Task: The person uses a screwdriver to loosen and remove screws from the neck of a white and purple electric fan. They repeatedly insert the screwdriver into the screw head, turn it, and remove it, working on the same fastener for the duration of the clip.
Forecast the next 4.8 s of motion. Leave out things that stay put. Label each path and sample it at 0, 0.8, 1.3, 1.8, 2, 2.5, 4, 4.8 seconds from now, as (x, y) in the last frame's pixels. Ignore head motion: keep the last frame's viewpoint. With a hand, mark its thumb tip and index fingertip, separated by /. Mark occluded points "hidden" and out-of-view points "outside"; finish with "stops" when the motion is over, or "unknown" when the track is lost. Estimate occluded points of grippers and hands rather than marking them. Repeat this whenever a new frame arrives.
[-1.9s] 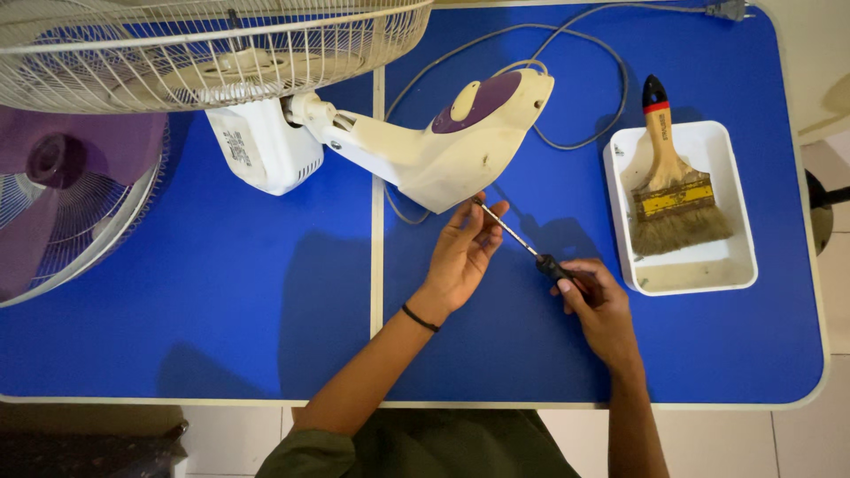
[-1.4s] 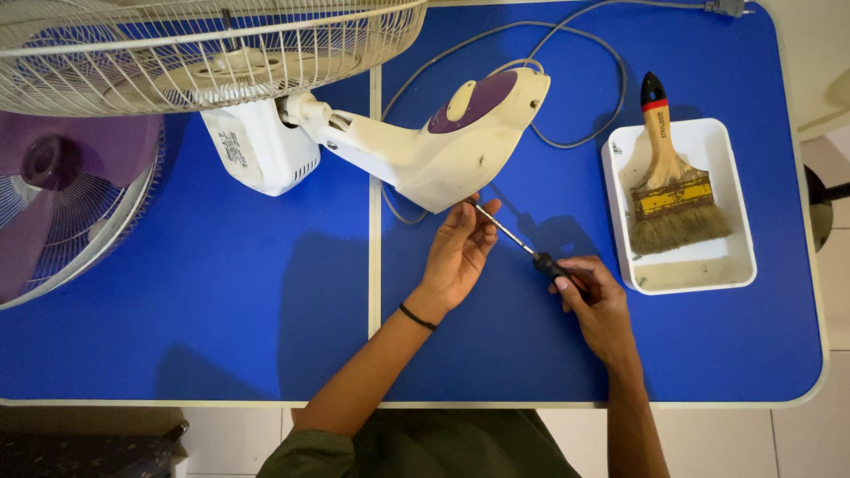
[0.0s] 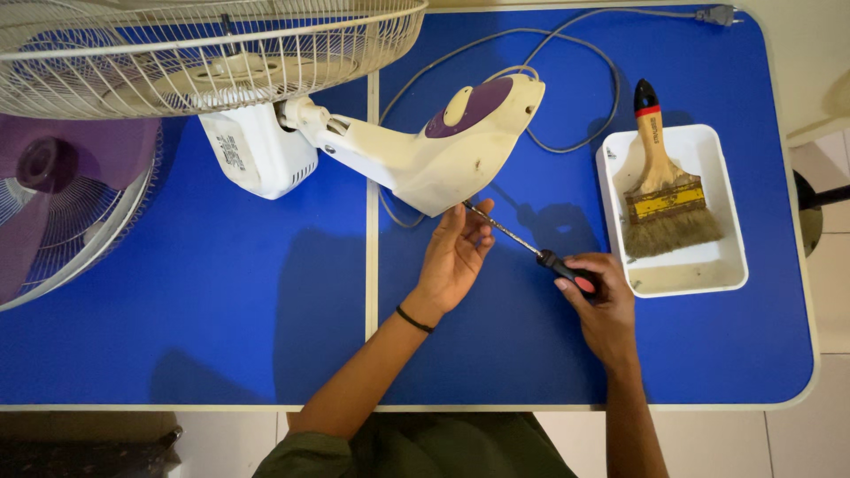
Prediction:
left hand: (456, 206)/(471, 201) (461, 209)/(473, 206) (471, 216)/(482, 206) (481, 217)/(493, 211) (483, 219)/(493, 210) (490, 222)/(499, 215) (494, 222)/(502, 219) (497, 225)/(505, 217)
right hand: (557, 284)/(569, 264) (580, 269)/(576, 258) (574, 282)/(586, 266) (579, 283)/(597, 262) (584, 275)/(595, 259) (587, 278)/(603, 257) (580, 277)/(590, 260) (593, 276)/(591, 264)

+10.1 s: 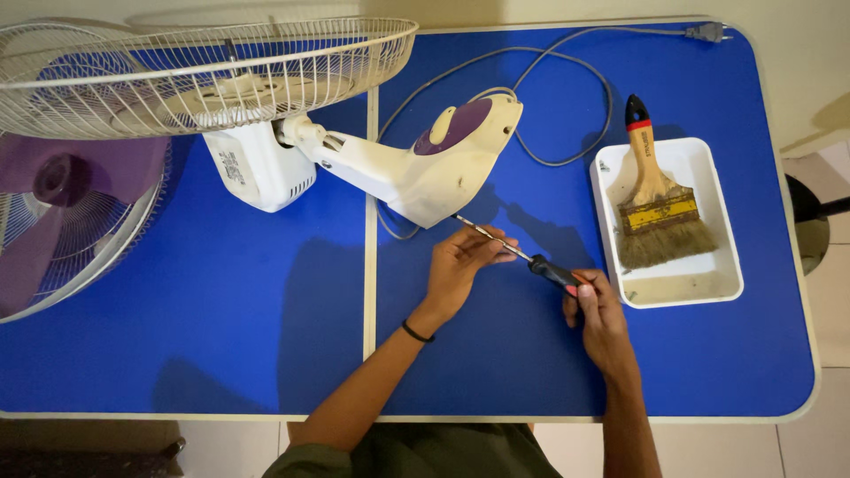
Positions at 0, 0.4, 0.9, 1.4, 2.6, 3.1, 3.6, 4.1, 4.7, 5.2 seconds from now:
left hand: (497, 244)/(503, 233) (500, 242)/(505, 231) (499, 244)/(504, 233) (497, 242)/(506, 229) (498, 241)/(503, 231) (497, 240)/(502, 232) (497, 240)/(502, 231) (496, 239)/(501, 223) (438, 220)/(414, 169) (438, 222)/(414, 171)
right hand: (582, 280)/(567, 276) (576, 286)/(577, 272) (568, 289)/(579, 271) (573, 284)/(577, 267) (574, 282)/(572, 271) (574, 282)/(572, 272) (566, 288)/(577, 269) (570, 284)/(579, 266) stops

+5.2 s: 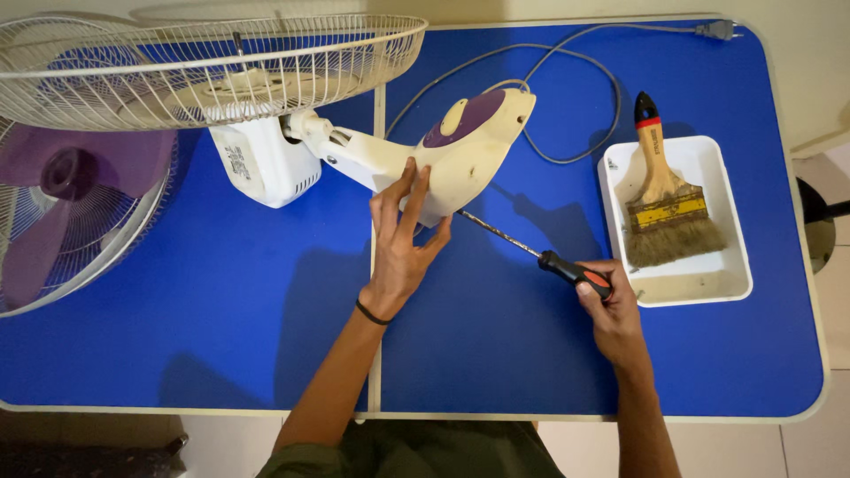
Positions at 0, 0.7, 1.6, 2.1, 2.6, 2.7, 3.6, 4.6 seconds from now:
black and red screwdriver: (549, 260) (554, 252) (554, 255) (552, 256) (563, 258) (584, 258) (723, 308) (687, 299)
left hand: (447, 221)/(424, 169) (449, 222)/(423, 171) (451, 220)/(425, 171) (450, 221)/(425, 173) (448, 220)/(422, 175) (450, 223)/(428, 190) (631, 293)/(649, 282) (634, 299)/(651, 275)
right hand: (581, 283)/(581, 270) (578, 278)/(589, 256) (583, 279)/(584, 258) (583, 281)/(584, 261) (596, 289)/(598, 267) (616, 286)/(617, 265) (692, 307)/(696, 287) (671, 301)/(675, 276)

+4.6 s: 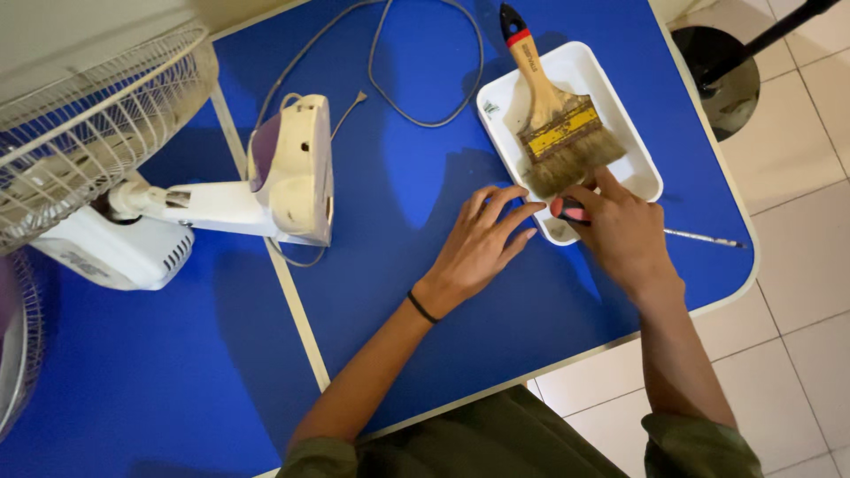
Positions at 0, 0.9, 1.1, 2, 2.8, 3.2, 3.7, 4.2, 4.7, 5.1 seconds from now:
black and red screwdriver: (584, 215) (517, 207) (472, 202) (364, 124) (356, 136) (351, 143) (352, 136) (359, 139) (373, 149) (366, 168)
small metal screw: hidden (448, 221) (398, 217) (312, 135) hidden hidden hidden hidden hidden hidden
left hand: (532, 235)/(539, 206) (437, 234)/(428, 211) (391, 230)/(381, 202) (285, 180)/(244, 129) (292, 197)/(264, 155) (292, 196)/(263, 156) (318, 222)/(321, 213) (399, 241)/(390, 227) (365, 181)/(375, 164) (350, 177)/(353, 151)
right hand: (571, 222)/(567, 196) (462, 230)/(461, 203) (415, 225)/(409, 197) (326, 150)/(331, 121) (322, 161)/(324, 135) (324, 163)/(325, 137) (319, 160)/(323, 137) (326, 156)/(327, 132) (356, 159)/(343, 136) (343, 165)/(330, 140)

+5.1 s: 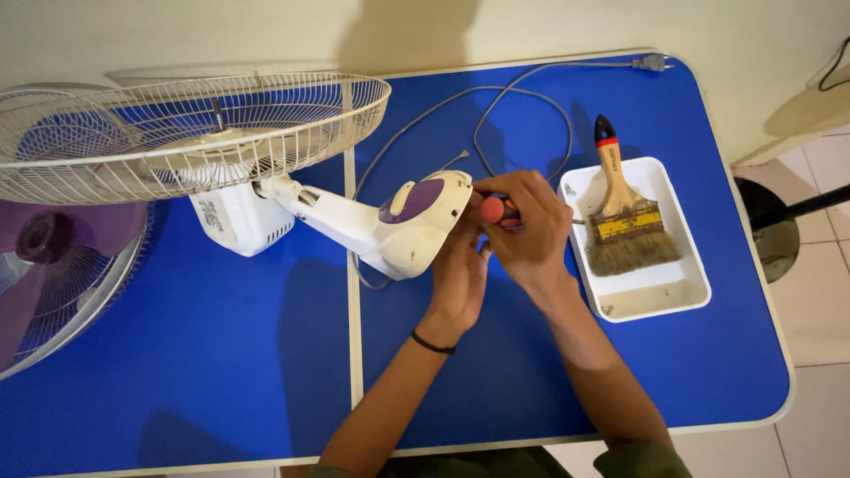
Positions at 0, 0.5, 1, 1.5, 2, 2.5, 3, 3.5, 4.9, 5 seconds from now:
black and red screwdriver: (501, 212) (505, 202) (542, 189) (590, 249) (586, 269) (576, 265) (572, 262) (568, 264) (574, 259) (577, 256)
left hand: (470, 217)/(473, 198) (500, 234)/(503, 218) (493, 235)/(504, 238) (498, 225)/(525, 222) (503, 226)/(513, 216) (495, 218)/(507, 207) (492, 215)/(503, 204) (489, 212)/(495, 209) (485, 210)/(500, 202) (483, 208)/(500, 201)
right hand: (480, 206)/(483, 185) (474, 198)/(476, 195) (506, 192)/(516, 200) (651, 294)/(650, 260) (603, 305)/(628, 280) (594, 298)/(614, 273) (591, 294)/(608, 271) (609, 287)/(604, 266) (611, 286)/(621, 268) (609, 286)/(630, 265)

